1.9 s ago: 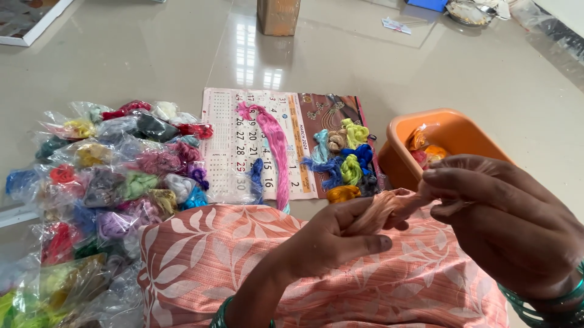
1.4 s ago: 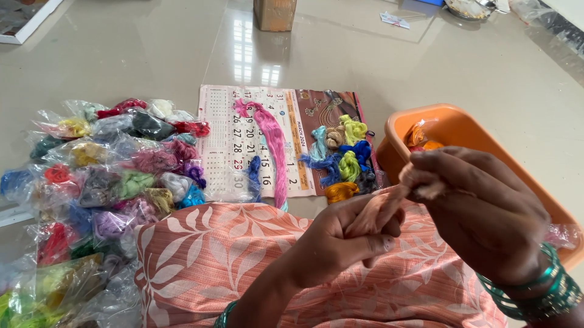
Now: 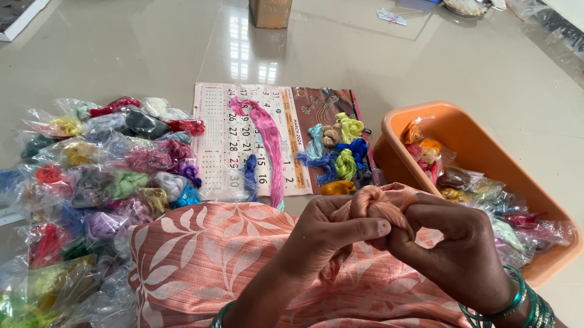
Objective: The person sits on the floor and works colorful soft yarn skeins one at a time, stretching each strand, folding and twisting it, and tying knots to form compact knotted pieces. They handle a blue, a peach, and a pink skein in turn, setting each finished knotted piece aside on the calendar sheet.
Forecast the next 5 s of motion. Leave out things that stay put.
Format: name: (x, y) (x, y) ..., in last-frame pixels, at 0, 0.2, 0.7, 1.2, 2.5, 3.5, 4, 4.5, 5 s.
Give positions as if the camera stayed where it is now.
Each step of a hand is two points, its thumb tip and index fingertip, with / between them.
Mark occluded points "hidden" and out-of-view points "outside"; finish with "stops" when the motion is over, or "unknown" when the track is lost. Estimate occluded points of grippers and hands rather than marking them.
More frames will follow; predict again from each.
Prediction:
left hand: (378, 225)/(384, 223) (371, 217)/(366, 198) (378, 220)/(382, 193) (374, 213)/(383, 200) (366, 201)/(374, 215) (357, 201)/(363, 222) (346, 191)/(356, 218) (380, 223)/(383, 206) (377, 226)/(353, 225)
right hand: (387, 235)/(392, 232) (394, 230)/(399, 230) (403, 238)/(388, 229) (400, 236)/(387, 234) (400, 225)/(375, 207) (427, 195)/(406, 187) (402, 220)/(396, 193) (404, 218)/(395, 215) (389, 220)/(377, 209)

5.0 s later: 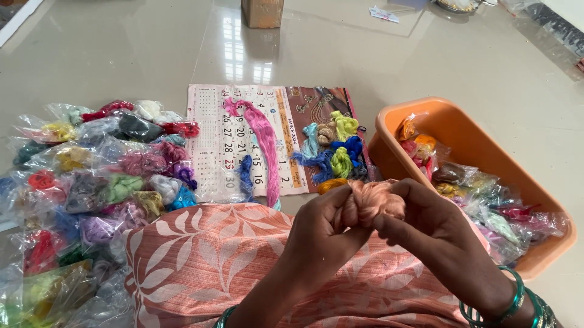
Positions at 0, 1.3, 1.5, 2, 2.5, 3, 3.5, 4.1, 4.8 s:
peach yarn skein: (374, 202) (381, 220) (371, 208) (363, 188) (350, 175) (333, 160) (330, 158) (326, 158) (331, 165)
left hand: (371, 225)/(347, 225) (367, 224)/(393, 203) (358, 229)/(368, 230) (352, 218)/(353, 201) (346, 200)/(348, 178) (326, 182)/(326, 168) (319, 176)/(323, 172) (313, 157)/(321, 159) (323, 183)/(320, 169)
right hand: (383, 219)/(370, 209) (428, 202)/(397, 209) (393, 224)/(359, 197) (392, 194)/(379, 189) (369, 148)/(358, 152) (354, 152)/(347, 155) (354, 147)/(344, 151) (358, 152)/(349, 154) (364, 145)/(351, 133)

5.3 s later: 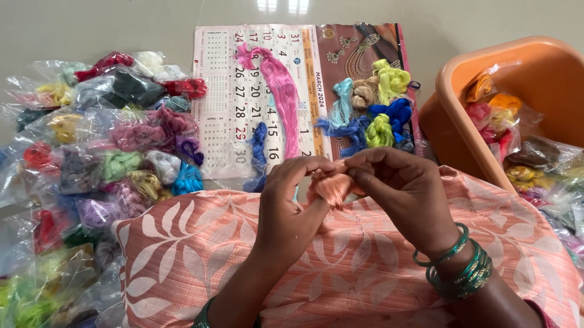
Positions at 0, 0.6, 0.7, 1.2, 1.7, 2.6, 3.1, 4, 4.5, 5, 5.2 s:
peach yarn skein: (331, 188) (330, 188) (337, 188) (340, 192) (344, 194) (347, 187) (340, 177) (366, 213) (372, 237) (366, 203) (309, 175)
left hand: (330, 190)/(330, 165) (323, 187)/(325, 179) (329, 192)/(331, 184) (328, 188)/(334, 179) (322, 178)/(335, 174) (330, 195)/(337, 201) (333, 175)/(344, 185) (359, 171)/(349, 162) (385, 155)/(378, 151) (324, 85)/(321, 83) outside
right hand: (360, 172)/(353, 163) (339, 194)/(335, 166) (344, 185)/(339, 166) (363, 169)/(352, 167) (369, 176)/(354, 158) (423, 132)/(413, 113) (357, 173)/(340, 212) (375, 185)/(378, 134) (376, 180)/(391, 125) (378, 173)/(394, 115) (400, 146)/(402, 120)

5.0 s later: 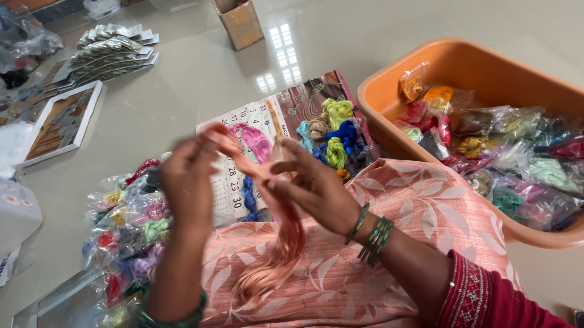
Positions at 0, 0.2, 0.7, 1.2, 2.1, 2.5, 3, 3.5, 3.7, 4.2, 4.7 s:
peach yarn skein: (281, 210) (227, 199) (233, 155) (319, 202) (248, 186) (310, 204) (237, 151) (305, 199) (295, 215) (267, 220) (263, 247)
left hand: (211, 135)/(215, 134) (159, 97)/(166, 93) (204, 100)/(215, 103) (319, 154)/(324, 162) (235, 128)/(246, 131) (302, 158)/(311, 165) (124, 94)/(137, 95) (288, 198)/(311, 234) (248, 190)/(292, 210) (285, 229)/(293, 234) (278, 293)/(288, 296)
right hand: (276, 183)/(281, 137) (303, 158)/(305, 138) (308, 168)/(307, 156) (300, 184)/(296, 153) (310, 196)/(304, 164) (306, 190)/(296, 185) (318, 190)/(309, 191) (306, 193)/(288, 189) (299, 217)/(283, 220) (288, 206)/(268, 207) (268, 228)/(249, 203)

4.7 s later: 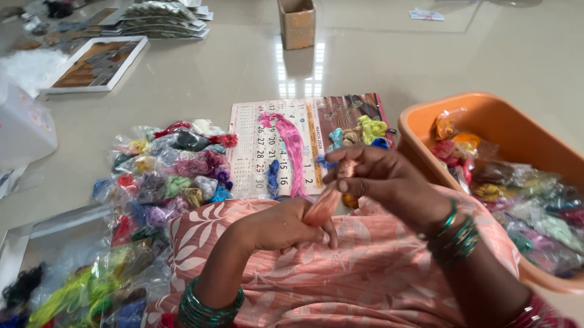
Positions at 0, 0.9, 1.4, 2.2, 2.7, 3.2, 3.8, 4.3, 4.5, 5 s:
peach yarn skein: (327, 200) (351, 115) (326, 170) (307, 154) (302, 190) (305, 198) (328, 193) (313, 185) (327, 187) (339, 184)
left hand: (326, 244)/(330, 250) (315, 184)/(323, 179) (282, 189)/(269, 186) (273, 176)/(281, 194) (289, 159)/(331, 186) (291, 174)/(319, 208) (313, 202)/(328, 208) (289, 177)/(339, 198) (316, 199)/(334, 210) (340, 203)/(347, 191)
right hand: (347, 181)/(329, 159) (380, 36)/(385, 21) (323, 136)/(323, 121) (387, 143)/(386, 134) (349, 188)/(341, 173) (351, 204)/(332, 171) (352, 187)/(345, 178) (328, 205)/(318, 208) (348, 204)/(336, 190) (355, 204)/(343, 185)

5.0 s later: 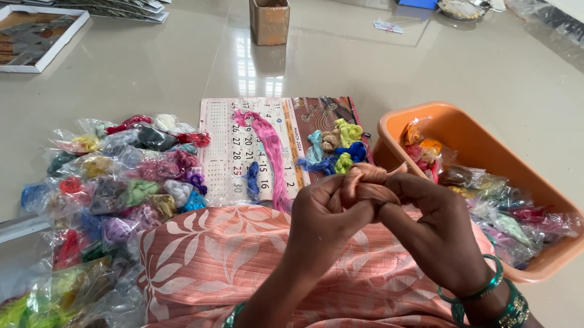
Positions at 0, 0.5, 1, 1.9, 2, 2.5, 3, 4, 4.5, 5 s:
peach yarn skein: (367, 187) (374, 189) (371, 194) (348, 191) (360, 187) (386, 176) (375, 188) (345, 230) (366, 229) (367, 221)
left hand: (371, 205)/(376, 194) (375, 200)/(368, 166) (358, 190)/(369, 199) (326, 167)/(340, 199) (298, 159)/(308, 193) (334, 180)/(345, 191) (369, 218)/(378, 180) (333, 204)/(347, 206) (346, 206)/(356, 235) (345, 194)/(355, 226)
right hand: (383, 206)/(369, 187) (398, 194)/(373, 197) (395, 191)/(376, 185) (409, 195)/(396, 184) (447, 162)/(430, 166) (470, 154)/(461, 147) (433, 173)/(425, 155) (365, 273)/(350, 261) (398, 196)/(376, 181) (402, 196)/(399, 187)

